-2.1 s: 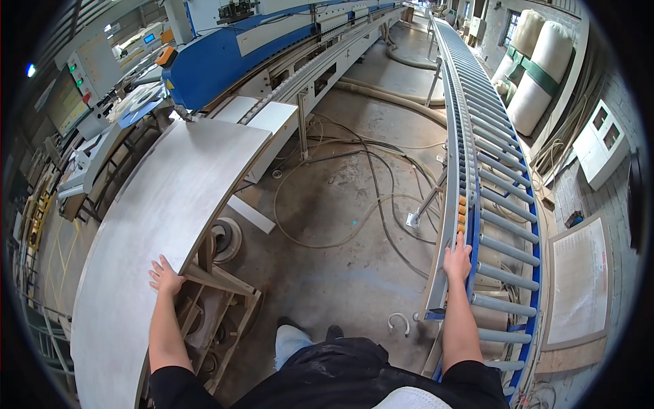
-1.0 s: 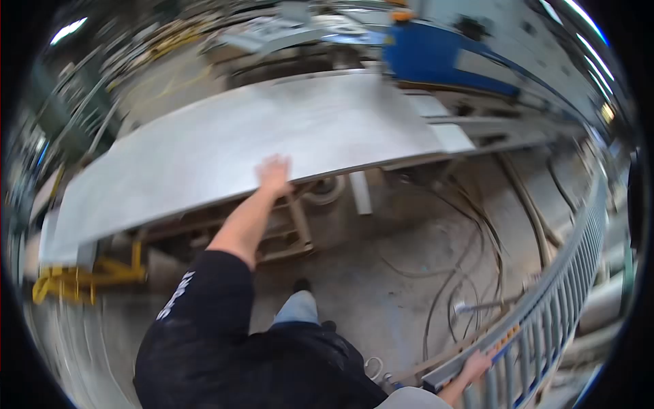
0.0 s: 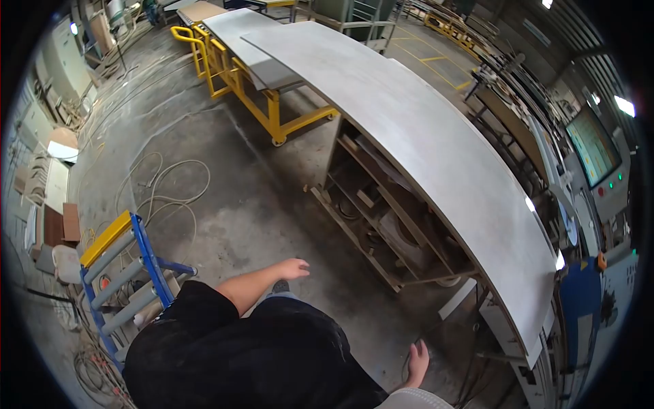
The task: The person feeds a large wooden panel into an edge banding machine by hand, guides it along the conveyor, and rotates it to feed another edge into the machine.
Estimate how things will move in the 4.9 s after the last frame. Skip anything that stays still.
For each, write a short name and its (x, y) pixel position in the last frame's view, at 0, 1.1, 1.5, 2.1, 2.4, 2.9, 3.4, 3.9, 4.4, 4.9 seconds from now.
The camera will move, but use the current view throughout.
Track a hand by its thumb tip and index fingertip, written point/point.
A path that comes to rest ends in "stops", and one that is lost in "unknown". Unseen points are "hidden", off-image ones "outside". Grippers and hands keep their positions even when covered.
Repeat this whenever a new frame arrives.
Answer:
left hand: (307, 274)/(306, 265) (234, 235)/(231, 234) (310, 142)/(312, 138) (391, 163)/(396, 173) (386, 200)/(391, 211) (388, 192)/(390, 204) (432, 130)/(435, 143) (427, 161)/(431, 174) (417, 140)/(421, 153) (422, 136)/(426, 150)
right hand: (412, 348)/(420, 342) (337, 222)/(340, 222) (358, 120)/(358, 119) (403, 92)/(404, 94) (408, 92)/(409, 95) (404, 92)/(406, 95) stops

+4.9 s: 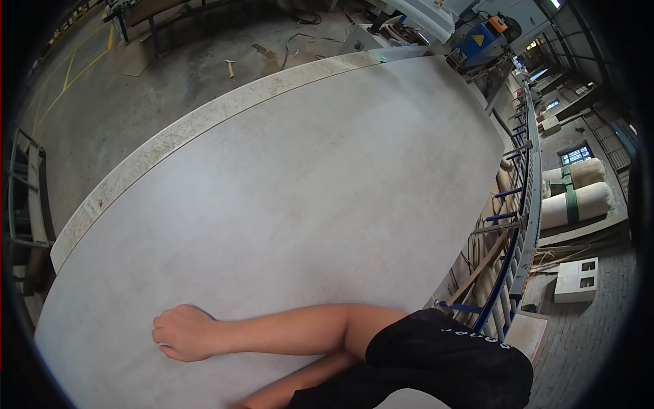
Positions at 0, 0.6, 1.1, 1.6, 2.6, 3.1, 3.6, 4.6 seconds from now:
left hand: (347, 365)/(361, 346) (349, 365)/(366, 348) (380, 352)/(387, 335) (390, 357)/(401, 345) (412, 287)/(406, 290) (460, 232)/(454, 231) (476, 207)/(470, 207) (490, 170)/(487, 170)
right hand: (167, 347)/(172, 342) (167, 348)/(172, 342) (167, 345)/(172, 340) (265, 340)/(258, 332) (495, 311)/(494, 308) (532, 267)/(535, 267) (531, 247)/(539, 249) (539, 196)/(544, 195)

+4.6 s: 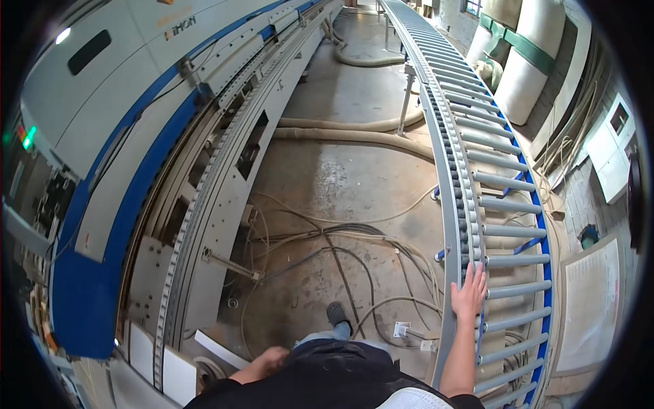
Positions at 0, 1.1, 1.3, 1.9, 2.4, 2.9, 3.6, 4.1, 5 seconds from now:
left hand: (285, 356)/(286, 353) (308, 228)/(303, 228) (313, 235)/(305, 228) (338, 287)/(323, 266) (313, 336)/(286, 323) (293, 300)/(265, 295) (328, 348)/(303, 361) (360, 404)/outside outside
right hand: (455, 288)/(474, 264) (442, 152)/(450, 132) (439, 141)/(446, 122) (318, 142)/(308, 129) (196, 235)/(182, 229) (190, 273)/(175, 277) (190, 379)/(181, 384) outside outside

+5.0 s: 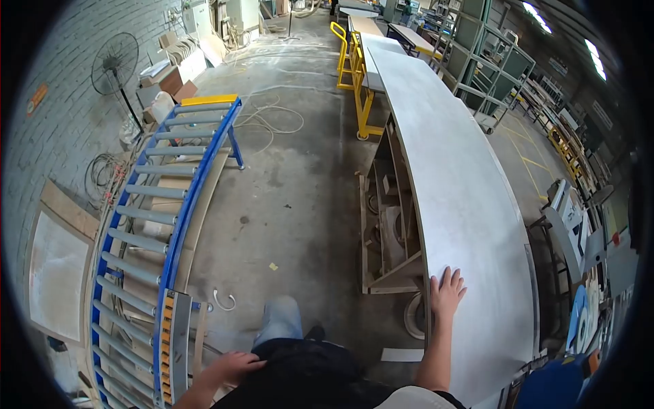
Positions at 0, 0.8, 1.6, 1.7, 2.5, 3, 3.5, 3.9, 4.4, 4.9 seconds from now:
left hand: (250, 376)/(267, 363) (218, 222)/(232, 216) (283, 127)/(295, 125) (289, 121)/(301, 119) (395, 87)/(401, 87) (422, 103)/(429, 104) (440, 112)/(443, 110) (445, 112)/(448, 113) unknown
right hand: (433, 280)/(451, 270) (425, 199)/(438, 202) (419, 135)/(431, 135) (418, 129)/(429, 129) (436, 107)/(443, 109) (440, 109)/(447, 111) (443, 106)/(446, 108) (446, 106)/(450, 109) stops

